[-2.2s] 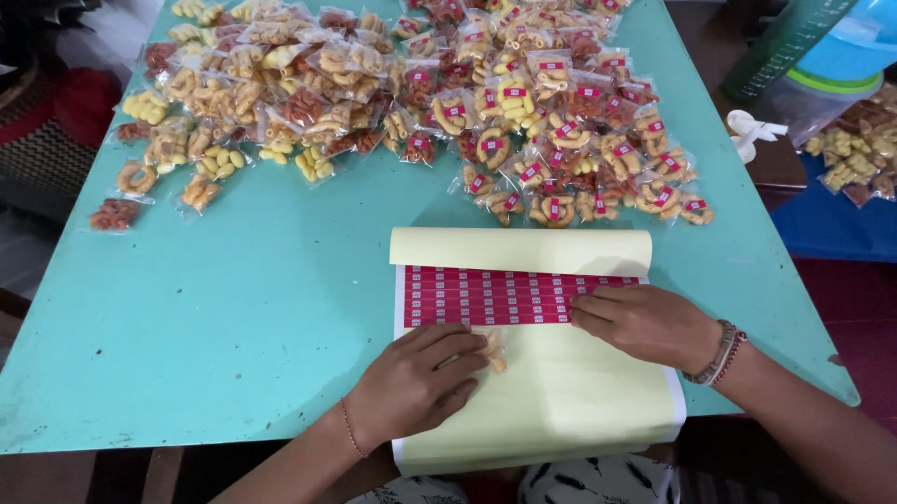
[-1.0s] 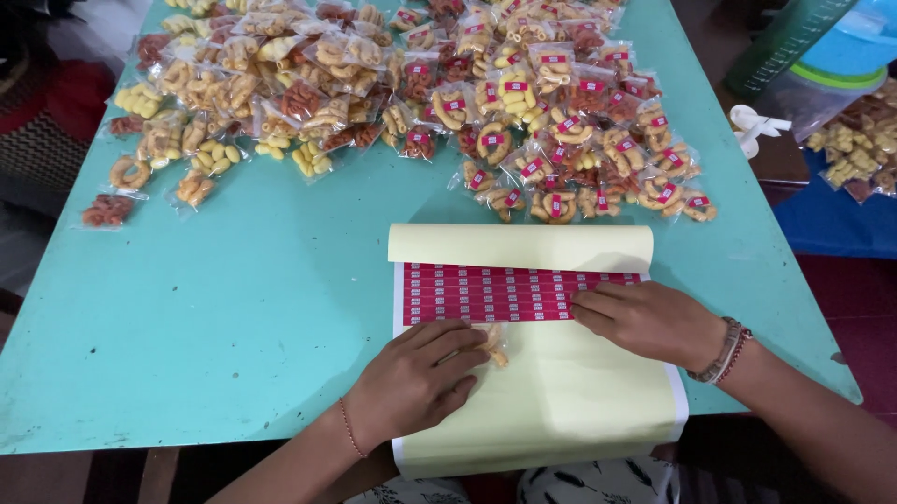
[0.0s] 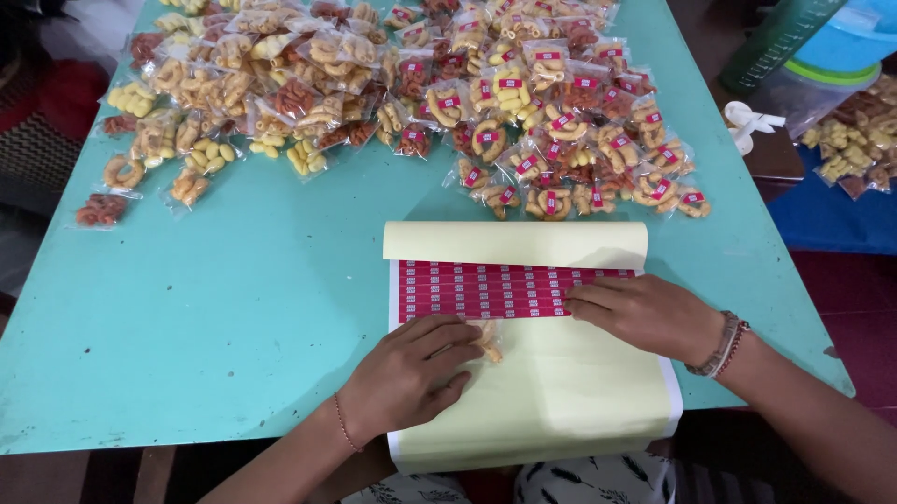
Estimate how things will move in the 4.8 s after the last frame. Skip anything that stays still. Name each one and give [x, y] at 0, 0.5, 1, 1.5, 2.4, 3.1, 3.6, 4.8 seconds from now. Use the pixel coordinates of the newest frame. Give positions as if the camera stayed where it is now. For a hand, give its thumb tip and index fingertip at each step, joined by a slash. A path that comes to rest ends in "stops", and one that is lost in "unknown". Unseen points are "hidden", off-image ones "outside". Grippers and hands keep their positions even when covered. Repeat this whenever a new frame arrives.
clear packet of orange curly snacks: [486, 343] [486, 343] [487, 343] [489, 342] [490, 336] [517, 339] [517, 342] [511, 347]
small magenta label sticker: hidden hidden hidden hidden [560, 307] [523, 335] [524, 334] [529, 330]
left hand: [468, 371]/[479, 354] [467, 369]/[479, 354] [468, 370]/[479, 353] [467, 369]/[479, 355] [491, 387]/[502, 345] [506, 418]/[517, 366] [505, 420]/[522, 365] [498, 427]/[508, 363]
right hand: [595, 317]/[567, 305] [590, 311]/[569, 303] [593, 319]/[569, 308] [583, 311]/[582, 311] [584, 301]/[590, 310] [541, 346]/[539, 336] [538, 347]/[541, 334] [545, 337]/[552, 331]

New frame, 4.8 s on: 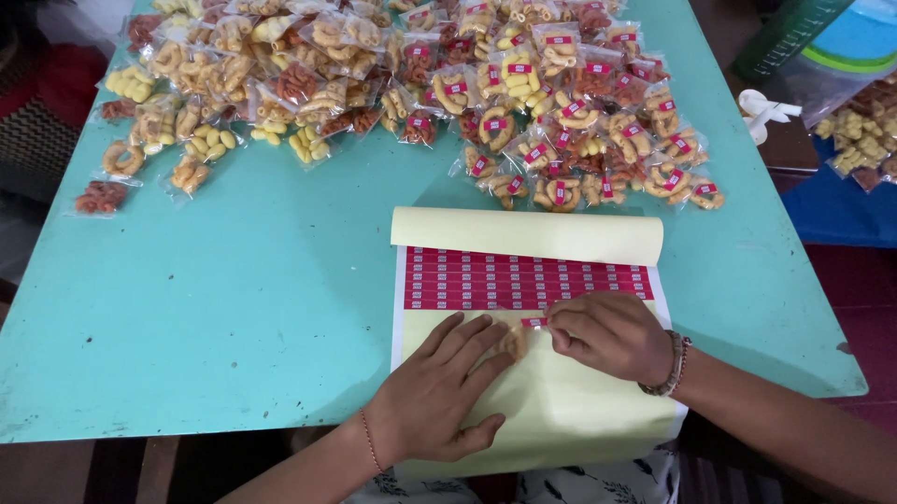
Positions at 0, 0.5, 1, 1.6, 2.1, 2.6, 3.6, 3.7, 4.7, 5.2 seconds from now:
small magenta label sticker: [534, 322] [525, 333] [523, 336] [523, 337] [521, 335] [518, 334] [513, 331] stops
left hand: [502, 419]/[513, 355] [508, 420]/[527, 360] [506, 421]/[529, 363] [508, 419]/[522, 340] [508, 418]/[518, 343] [507, 420]/[516, 342] [494, 396]/[513, 339] [493, 396]/[513, 341] [493, 395]/[504, 330] [493, 396]/[498, 344]
right hand: [551, 329]/[557, 324] [541, 344]/[541, 332] [539, 344]/[536, 334] [539, 344]/[537, 336] [541, 340]/[536, 333] [550, 353]/[536, 333] [551, 368]/[522, 334] [554, 369]/[522, 334] [529, 361]/[509, 311] [528, 365]/[514, 317]

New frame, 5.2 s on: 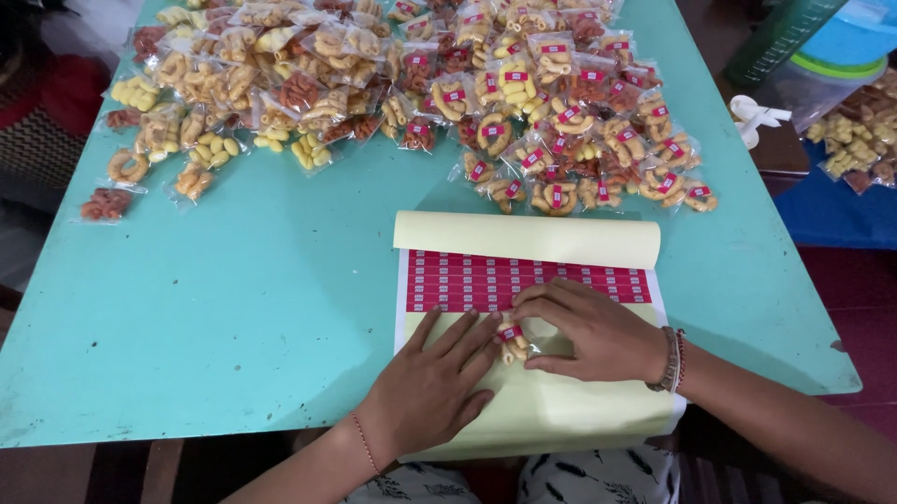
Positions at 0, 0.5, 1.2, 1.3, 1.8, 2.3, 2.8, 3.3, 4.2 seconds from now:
clear packet of orange curly snacks: [512, 339] [553, 277] [565, 21] hidden hidden hidden hidden hidden hidden
clear packet of orange curly snacks: [192, 182] [192, 182] [192, 182] [192, 182] [201, 193] [262, 183] [470, 303] stops
small magenta label sticker: [510, 333] [549, 270] hidden hidden hidden hidden hidden hidden hidden
left hand: [493, 396]/[498, 345] [461, 355]/[466, 307] [417, 315]/[413, 267] [344, 254]/[338, 225] [232, 220]/[198, 191] [261, 202]/[280, 188] [460, 341]/[478, 322] [459, 351]/[481, 320] [459, 351]/[482, 320]
right hand: [527, 365]/[513, 318] [572, 300]/[555, 261] [562, 24]/[564, 7] [570, 7]/outside [566, 285]/[550, 266] [557, 311]/[543, 301] [570, 304]/[546, 300] [563, 299]/[548, 297] [559, 307]/[548, 306]

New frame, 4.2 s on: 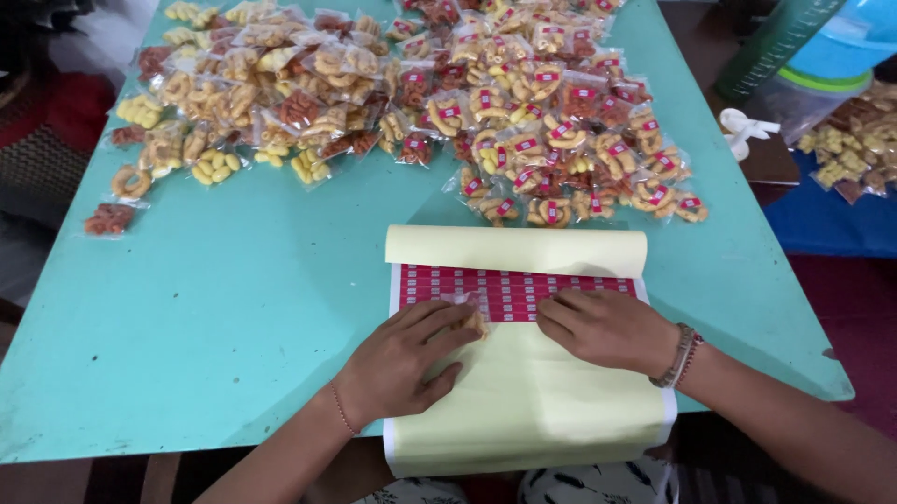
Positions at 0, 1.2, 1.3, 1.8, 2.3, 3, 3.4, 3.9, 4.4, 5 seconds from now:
clear packet of orange curly snacks: [472, 318] [475, 319] [475, 320] [479, 319] [500, 338] [511, 343] stops
small magenta label sticker: hidden hidden hidden [536, 313] [534, 309] [517, 337] stops
left hand: [457, 363]/[478, 332] [465, 366]/[483, 334] [468, 366]/[484, 332] [471, 375]/[488, 335] [491, 394]/[507, 361] [498, 412]/[517, 367] [500, 415]/[518, 370] [498, 413]/[513, 354] stops
right hand: [556, 318]/[544, 317] [554, 318]/[549, 317] [554, 313]/[548, 315] [553, 306]/[556, 312] [550, 317]/[554, 316] [531, 346]/[536, 334] [531, 346]/[534, 336] [529, 347]/[528, 336] stops

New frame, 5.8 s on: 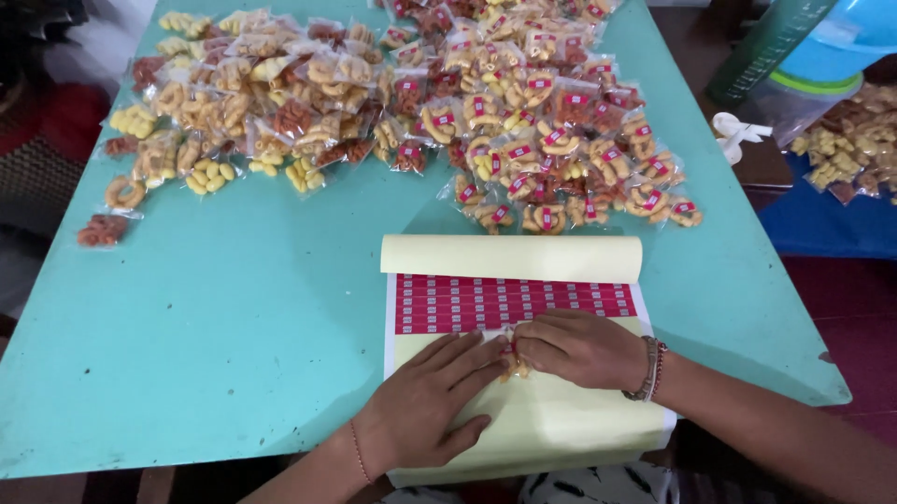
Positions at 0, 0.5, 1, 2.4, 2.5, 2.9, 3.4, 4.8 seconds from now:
clear packet of red snacks: [102, 230] [102, 230] [102, 230] [102, 230] [102, 230] [102, 230] [102, 230] [447, 317]
left hand: [488, 420]/[507, 364] [489, 423]/[508, 365] [489, 427]/[509, 365] [477, 421]/[496, 359] [474, 423]/[497, 357] [471, 411]/[483, 369] [139, 247]/[108, 221] [468, 359]/[460, 325]
right hand: [523, 352]/[522, 345] [523, 352]/[523, 346] [528, 350]/[518, 344] [546, 390]/[514, 360] [549, 391]/[513, 360] [515, 398]/[516, 357] [516, 375]/[506, 343] [496, 250]/[478, 203]

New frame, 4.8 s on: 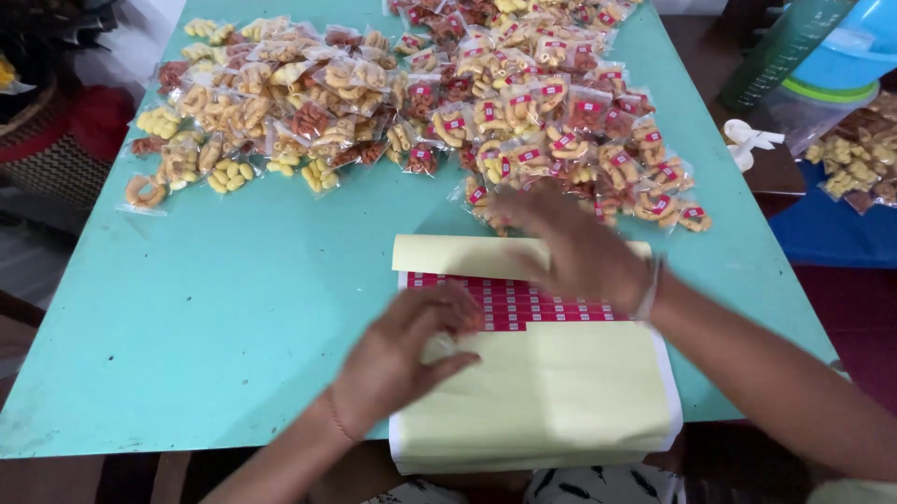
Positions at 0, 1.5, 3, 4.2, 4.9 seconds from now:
clear packet of red snacks: [460, 314] [510, 324] [478, 324] stops
left hand: [478, 356]/[472, 322] [493, 377]/[476, 349] [470, 371]/[476, 339] [472, 371]/[471, 346] [472, 370]/[471, 345]
right hand: [508, 250]/[491, 205] [515, 334]/[534, 341] [533, 329]/[530, 323] [537, 316]/[531, 314] [537, 332]/[534, 334]

